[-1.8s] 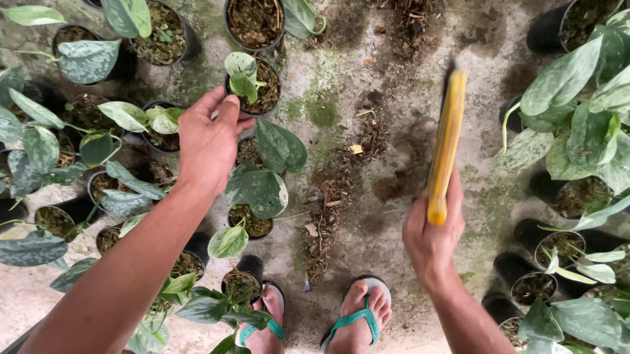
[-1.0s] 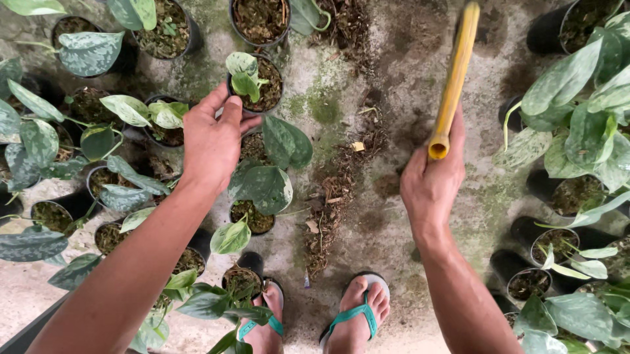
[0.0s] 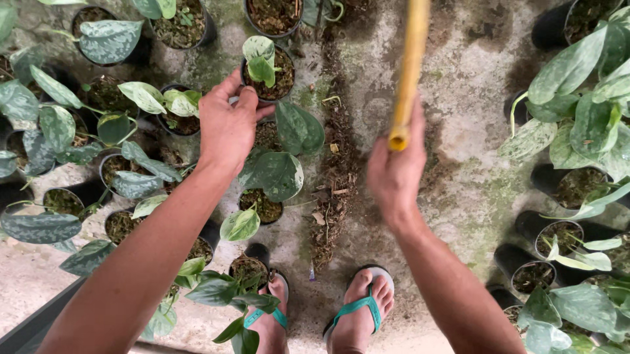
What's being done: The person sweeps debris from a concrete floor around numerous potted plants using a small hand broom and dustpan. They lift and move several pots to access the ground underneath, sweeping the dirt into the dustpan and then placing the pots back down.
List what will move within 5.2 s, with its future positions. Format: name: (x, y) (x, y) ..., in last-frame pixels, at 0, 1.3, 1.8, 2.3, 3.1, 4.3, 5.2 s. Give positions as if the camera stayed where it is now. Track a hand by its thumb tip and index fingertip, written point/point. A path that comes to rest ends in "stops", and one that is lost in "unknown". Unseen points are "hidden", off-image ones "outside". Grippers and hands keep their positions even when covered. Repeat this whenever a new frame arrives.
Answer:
yellow broom head with black bristles: (413, 59) outside hidden hidden (441, 135) (427, 154) (420, 151)
left hand: (252, 88)/(258, 64) (233, 77)/(230, 55) (229, 54)/(228, 50) (228, 52)/(228, 45) (389, 119)/(359, 73) (349, 191)/(352, 175) (251, 132)/(244, 110)
right hand: (390, 137)/(415, 89) outside unknown

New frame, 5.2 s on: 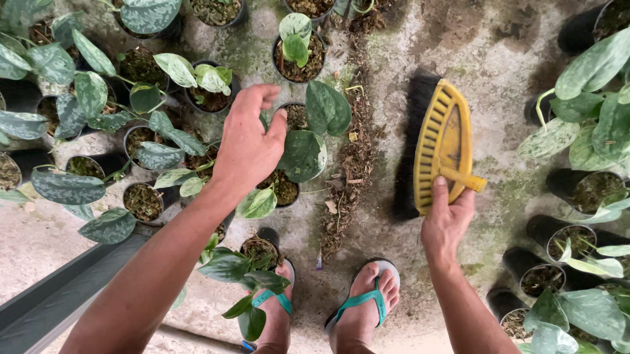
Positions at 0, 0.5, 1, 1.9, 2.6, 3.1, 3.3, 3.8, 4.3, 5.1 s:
yellow broom head with black bristles: (440, 148) (421, 138) stops
black pot with two large dark speckled leaves: (294, 120) (293, 123) (300, 120) (517, 200) (535, 178) stops
small black pot with one pale leaf: (279, 188) (279, 188) (279, 188) (279, 188) (279, 188) (279, 188) (279, 188) (342, 196) (510, 258) (512, 243)
left hand: (281, 112)/(276, 90) (286, 113)/(287, 101) (292, 110)/(292, 106) (508, 194)/(502, 178) (510, 177)/(511, 157) (380, 117)/(388, 107) (315, 125)/(321, 114) (310, 131)/(315, 120) (424, 199)/(428, 190) (339, 174)/(343, 159)
right hand: (443, 179)/(445, 173) (423, 173)/(426, 170) (427, 193)/(432, 190) (513, 222)/(532, 208) (531, 210)/(531, 203) (375, 214)/(376, 204) (312, 200)/(313, 180) (365, 208)/(361, 192) (513, 277)/(501, 265) (352, 256)/(350, 243)

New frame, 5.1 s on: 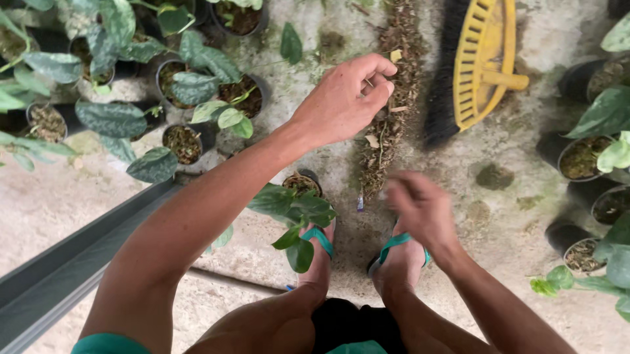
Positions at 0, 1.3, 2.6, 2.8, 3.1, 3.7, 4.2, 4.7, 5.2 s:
small black pot with glossy green leaves: (301, 187) (511, 43) (590, 201) (560, 207) (555, 167) (499, 42) (486, 27) (542, 210) (567, 240)
left hand: (388, 87)/(389, 74) (387, 93)/(369, 55) (539, 192)/(552, 151) (517, 203)/(529, 169) (525, 172)/(533, 141) (484, 52)/(483, 44) (462, 48)/(463, 43) (512, 210)/(528, 189) (563, 173)/(544, 143)
right hand: (399, 188)/(396, 175) (499, 64)/(500, 44) (591, 224)/(581, 201) (557, 233)/(551, 212) (536, 192)/(554, 195) (484, 92)/(493, 87) (451, 121)/(460, 111) (535, 225)/(525, 216) (568, 254)/(568, 247)

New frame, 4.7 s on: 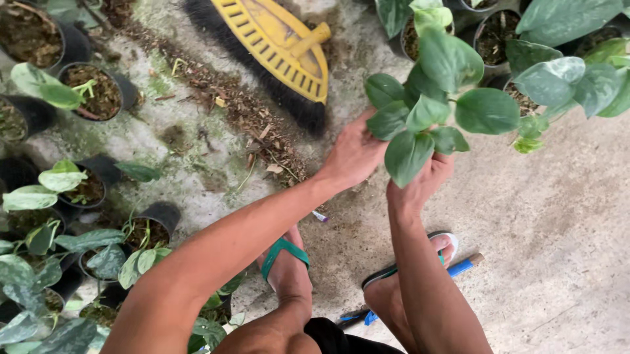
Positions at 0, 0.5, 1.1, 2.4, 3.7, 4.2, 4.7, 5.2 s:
small black pot with one pale leaf: (421, 39) (421, 39) (425, 42) (407, 46) stops
small black pot with glossy green leaves: (418, 118) (468, 118) (466, 103) (443, 98) stops
black pot with small variegated seedling: (93, 92) (93, 92) (93, 92) (93, 92) (361, 161) (474, 147) (465, 137) (463, 139)
left hand: (401, 137)/(400, 108) (413, 70)/(387, 55) (407, 51)/(392, 37) (238, 93)/(235, 82) (340, 166)/(337, 138) (462, 160)/(452, 122) (450, 156)/(446, 158) (397, 164)/(390, 147)
right hand: (426, 134)/(415, 132) (479, 128)/(480, 119) (464, 111)/(464, 97) (462, 132)/(457, 120) (400, 181)/(391, 164) (495, 159)/(479, 147) (491, 136)/(479, 127) (497, 172)/(480, 176)

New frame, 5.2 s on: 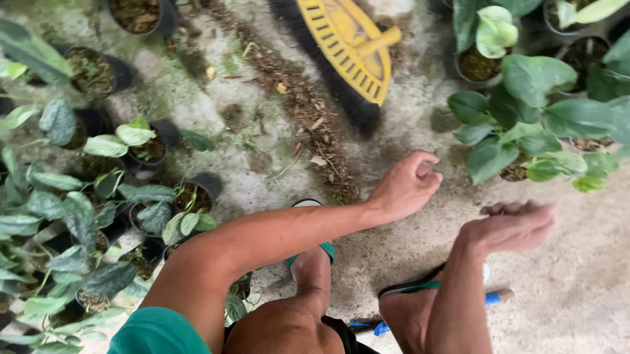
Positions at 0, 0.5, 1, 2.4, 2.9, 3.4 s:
yellow broom head with black bristles: (345, 44) (345, 44) (316, 39) outside outside outside
left hand: (441, 178)/(436, 160) (195, 43)/(202, 42) (130, 27)/(135, 33) unknown
right hand: (547, 205)/(527, 206) (342, 73)/(392, 47) (320, 65)/(346, 34) outside outside outside

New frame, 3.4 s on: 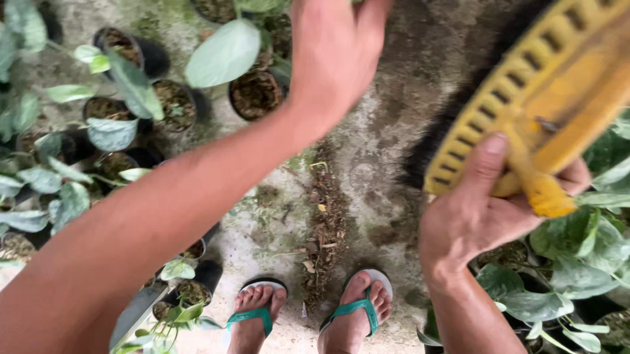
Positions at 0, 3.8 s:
trailing vine with large pale leaves: (223, 54) (217, 41)
left hand: (371, 17)/(373, 6) (161, 25)/(179, 30)
right hand: (499, 141)/(544, 150) outside

